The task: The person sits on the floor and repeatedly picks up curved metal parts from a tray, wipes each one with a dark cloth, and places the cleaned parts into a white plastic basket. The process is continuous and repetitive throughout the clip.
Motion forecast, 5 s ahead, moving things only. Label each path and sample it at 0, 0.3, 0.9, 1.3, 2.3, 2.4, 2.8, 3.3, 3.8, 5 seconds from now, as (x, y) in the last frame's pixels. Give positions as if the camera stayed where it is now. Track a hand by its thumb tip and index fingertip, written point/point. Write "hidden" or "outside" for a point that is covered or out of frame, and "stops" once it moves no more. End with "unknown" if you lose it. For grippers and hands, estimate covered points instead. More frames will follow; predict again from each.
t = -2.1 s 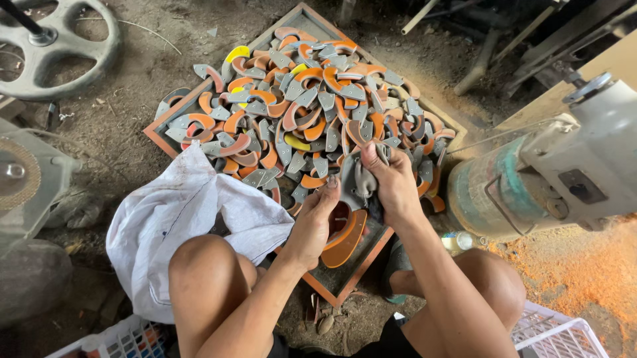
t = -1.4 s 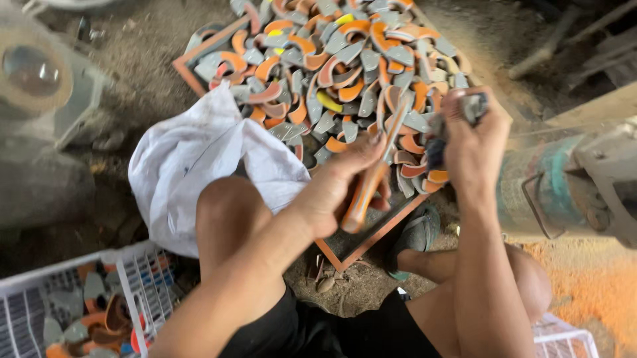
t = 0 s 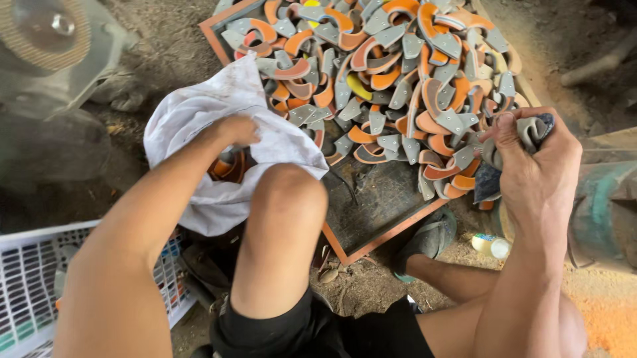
dark grey-blue cloth: (513, 147) (559, 132) (569, 156) (432, 213) (505, 163) (518, 146) (539, 182) (476, 186) (377, 185) (458, 185)
curved orange and grey metal part: hidden hidden (378, 92) (475, 126) (423, 195) (426, 197) (440, 186) (446, 175) (374, 123) (408, 185)
left hand: (257, 139)/(253, 134) (327, 96)/(331, 86) (377, 108)/(379, 84) (425, 125)/(462, 140) (421, 175)/(435, 184) (421, 174)/(446, 187) (398, 171)/(422, 201) (411, 148)/(444, 148) (340, 95)/(396, 118) (397, 139)/(429, 170)
right hand: (499, 112)/(501, 122) (535, 110)/(543, 118) outside/(592, 109) (410, 207)/(439, 180) (497, 134)/(496, 135) (508, 128)/(499, 152) outside/(583, 130) (463, 145)/(455, 151) (377, 197)/(406, 154) (457, 175)/(479, 145)

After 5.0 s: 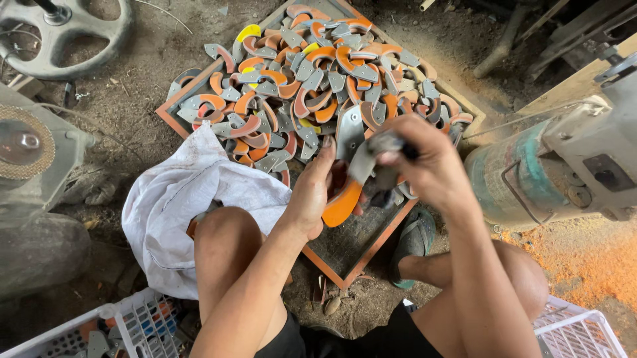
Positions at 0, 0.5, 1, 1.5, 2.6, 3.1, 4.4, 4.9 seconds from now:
dark grey-blue cloth: (380, 161) (369, 160) (363, 153) (370, 144) (389, 151) (409, 134) (358, 191) (357, 190)
curved orange and grey metal part: (347, 174) (349, 174) (351, 183) (357, 184) (359, 180) (375, 173) (312, 145) (306, 147)
left hand: (325, 142)/(359, 159) (329, 147)/(357, 172) (328, 152)/(360, 173) (335, 158)/(362, 185) (345, 160)/(370, 163) (369, 167)/(374, 153) (296, 127)/(292, 113) (271, 123)/(296, 109)
right hand: (376, 154)/(381, 129) (354, 162)/(365, 130) (350, 162)/(362, 118) (356, 153)/(371, 133) (380, 155)/(381, 105) (401, 103)/(395, 107) (342, 185)/(340, 182) (343, 179)/(340, 172)

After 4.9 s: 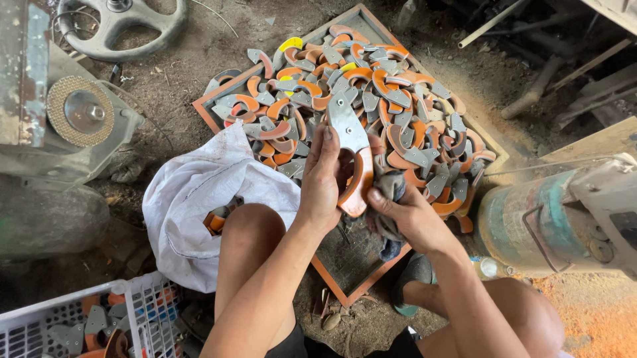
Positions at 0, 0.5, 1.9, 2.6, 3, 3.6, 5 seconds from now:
dark grey-blue cloth: (389, 204) (397, 171) (438, 146) (412, 153) (447, 142) (536, 122) (391, 207)
curved orange and grey metal part: (354, 154) (372, 159) (292, 161) (208, 191) hidden hidden (210, 222)
left hand: (327, 127)/(350, 118) (354, 147)/(372, 138) (299, 137)/(299, 121) (199, 174)/(211, 167) (254, 179)/(251, 166) (357, 169)/(362, 165) (358, 139)/(379, 146)
right hand: (378, 191)/(374, 184) (394, 168)/(400, 148) (445, 129)/(436, 140) (407, 131)/(413, 143) (459, 117)/(451, 129) (568, 102)/(546, 115) (402, 159)/(400, 170)

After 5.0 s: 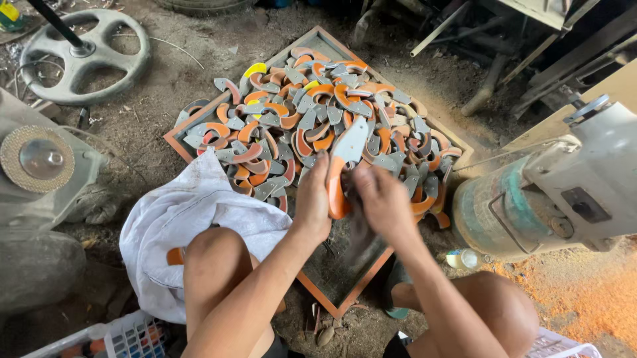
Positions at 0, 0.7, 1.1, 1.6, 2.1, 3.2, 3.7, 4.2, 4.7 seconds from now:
dark grey-blue cloth: (358, 214) (371, 141) (340, 199) (388, 162) (406, 156) (377, 188) (365, 204) (376, 187) (372, 187)
curved orange and grey metal part: (341, 164) (354, 197) (353, 198) (352, 198) (351, 174) (336, 168) (340, 165) (360, 193) (361, 198)
left hand: (319, 155)/(341, 159) (347, 174)/(362, 189) (339, 173)/(356, 173) (346, 167)/(356, 179) (334, 162)/(351, 165) (318, 147)/(328, 141) (317, 150)/(343, 148) (350, 160)/(369, 176) (355, 175)/(372, 192)
right hand: (360, 169)/(363, 178) (382, 144)/(382, 138) (363, 184)/(352, 164) (396, 141)/(392, 120) (453, 120)/(420, 127) (398, 152)/(381, 149) (367, 175)/(368, 177) (359, 177)/(381, 152) (361, 177)/(378, 158)

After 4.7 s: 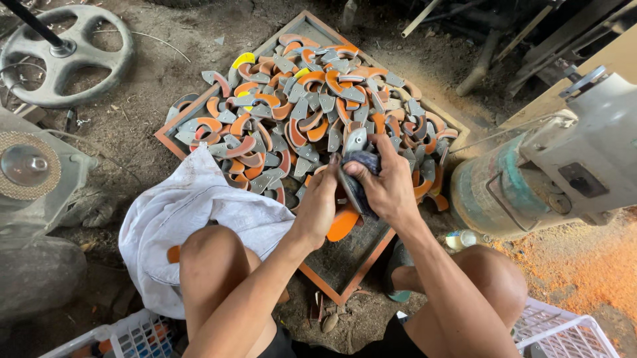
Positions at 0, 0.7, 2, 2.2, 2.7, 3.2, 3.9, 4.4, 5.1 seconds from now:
dark grey-blue cloth: (358, 177) (360, 173) (371, 174) (400, 174) (432, 170) (416, 149) (402, 145) (405, 110) (376, 162)
curved orange and grey metal part: (347, 189) (350, 193) (355, 219) (362, 216) (351, 186) (364, 151) (212, 258) (164, 268) (164, 268)
left hand: (340, 166)/(358, 182) (330, 163)/(358, 185) (353, 169)/(372, 190) (366, 182)/(376, 211) (349, 166)/(358, 174) (346, 173)/(343, 156) (207, 236)/(208, 235) (305, 179)/(296, 175) (269, 119)/(273, 120)
right hand: (346, 168)/(363, 147) (342, 172)/(357, 133) (370, 139)/(373, 134) (419, 111)/(404, 127) (472, 111)/(430, 118) (426, 100)/(416, 117) (424, 111)/(411, 121) (407, 107)/(423, 84) (387, 148)/(394, 129)

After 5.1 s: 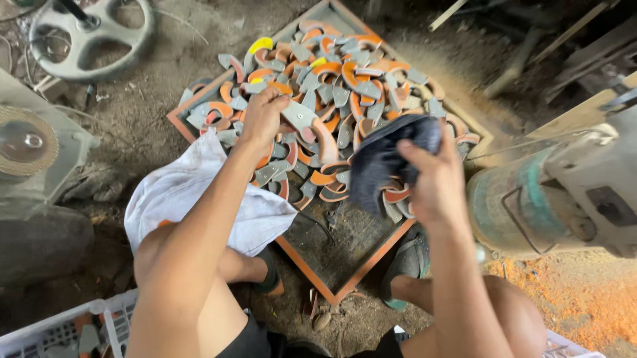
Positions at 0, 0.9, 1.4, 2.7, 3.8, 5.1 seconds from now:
dark grey-blue cloth: (390, 159) (342, 183) (362, 178) (345, 220) (360, 214) (427, 145)
curved orange and grey metal part: (312, 129) (327, 176) (332, 202) (327, 222) (329, 174) (342, 187)
left hand: (286, 99)/(290, 100) (303, 137)/(325, 131) (305, 144)/(349, 147) (321, 158)/(362, 172) (298, 154)/(330, 164) (302, 158)/(346, 183)
right hand: (405, 146)/(415, 126) (340, 199)/(349, 165) (352, 190)/(346, 164) (330, 213)/(356, 165) (337, 185)/(328, 190) (434, 121)/(425, 109)

